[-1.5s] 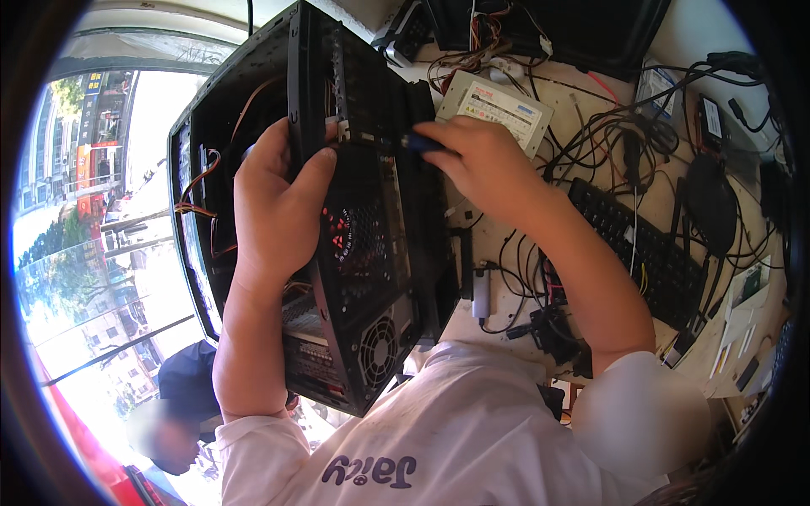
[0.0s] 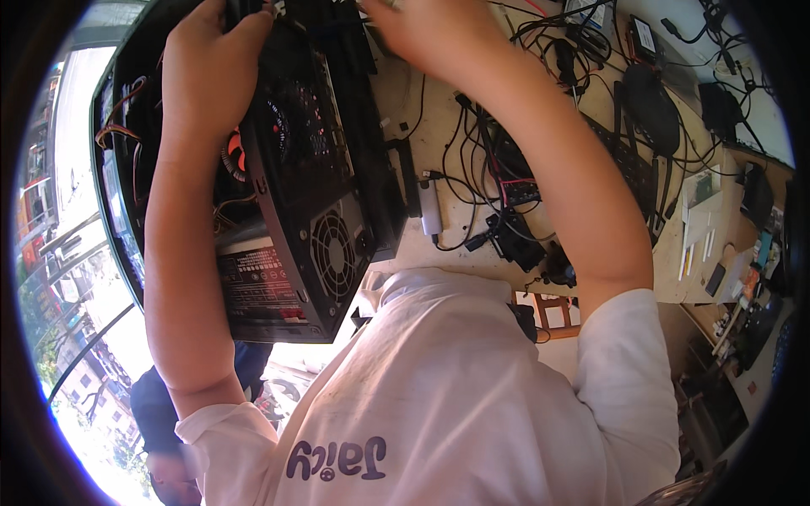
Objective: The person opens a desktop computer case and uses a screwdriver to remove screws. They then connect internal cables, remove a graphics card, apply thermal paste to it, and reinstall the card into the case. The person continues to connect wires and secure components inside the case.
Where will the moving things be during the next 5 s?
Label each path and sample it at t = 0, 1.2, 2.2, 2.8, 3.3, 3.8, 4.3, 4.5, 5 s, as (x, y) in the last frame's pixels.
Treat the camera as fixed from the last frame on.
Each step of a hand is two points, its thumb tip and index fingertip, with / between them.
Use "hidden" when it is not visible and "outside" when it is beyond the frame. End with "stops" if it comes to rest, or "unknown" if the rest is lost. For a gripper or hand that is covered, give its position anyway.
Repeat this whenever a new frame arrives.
open black desktop computer case: (259, 139) (244, 154) (236, 157) (195, 217) (219, 178) (241, 123) (186, 180) (179, 189) (193, 170)
left hand: (257, 14)/(257, 3) outside outside/(273, 4) (109, 349)/(102, 333) (184, 283)/(187, 265) (175, 256)/(176, 231) (198, 187)/(195, 169) (192, 193)/(186, 178) (181, 195)/(176, 178)
right hand: (374, 17)/(370, 2) (405, 241)/(402, 231) (396, 243)/(393, 223) (387, 237)/(377, 184) (429, 155)/(434, 104) (509, 137)/(521, 108) (496, 139)/(512, 108) (484, 156)/(500, 122) (431, 162)/(452, 123)

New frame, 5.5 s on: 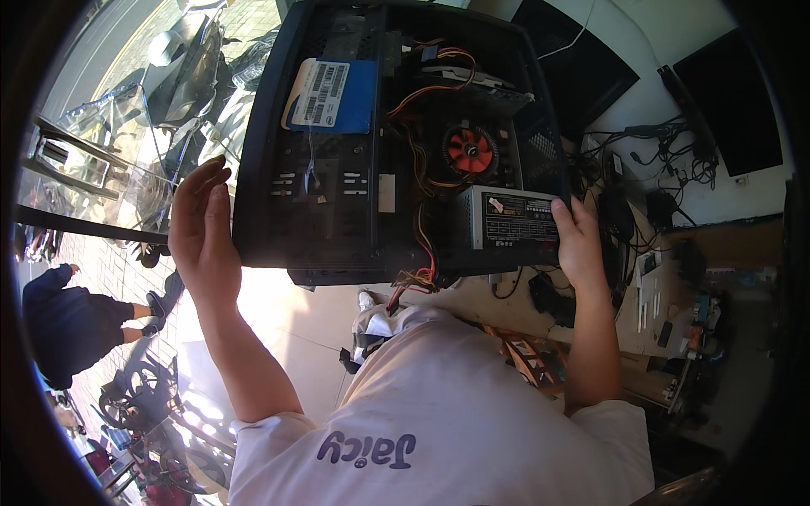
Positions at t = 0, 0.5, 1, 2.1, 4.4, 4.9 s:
open black desktop computer case: (402, 145) (413, 144) (418, 153) (420, 149) stops
left hand: (214, 188)/(216, 161) (235, 189)/(232, 168) (229, 186)/(230, 168) (225, 183)/(226, 169) outside (542, 262)/(548, 252)
right hand: (556, 199)/(544, 198) (547, 211)/(536, 195) (549, 208)/(537, 195) (552, 206)/(543, 198) outside (511, 253)/(508, 202)

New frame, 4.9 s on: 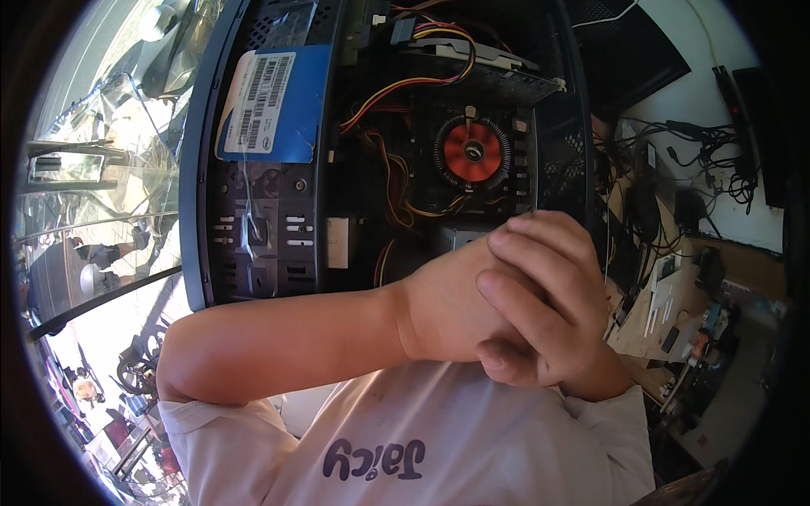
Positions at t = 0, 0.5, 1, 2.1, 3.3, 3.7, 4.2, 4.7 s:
left hand: (530, 332)/(543, 316) (505, 324)/(519, 315) (488, 268)/(512, 254) (493, 210)/(511, 196) (267, 228)/(270, 209) (275, 230)/(275, 213) (284, 236)/(287, 221) (286, 233)/(290, 218)
right hand: (477, 354)/(490, 281) (462, 328)/(475, 241) (442, 264)/(469, 227) (502, 164)/(484, 151) (516, 275)/(518, 260) (515, 270)/(514, 258) (512, 277)/(510, 263) (577, 245)/(577, 229)

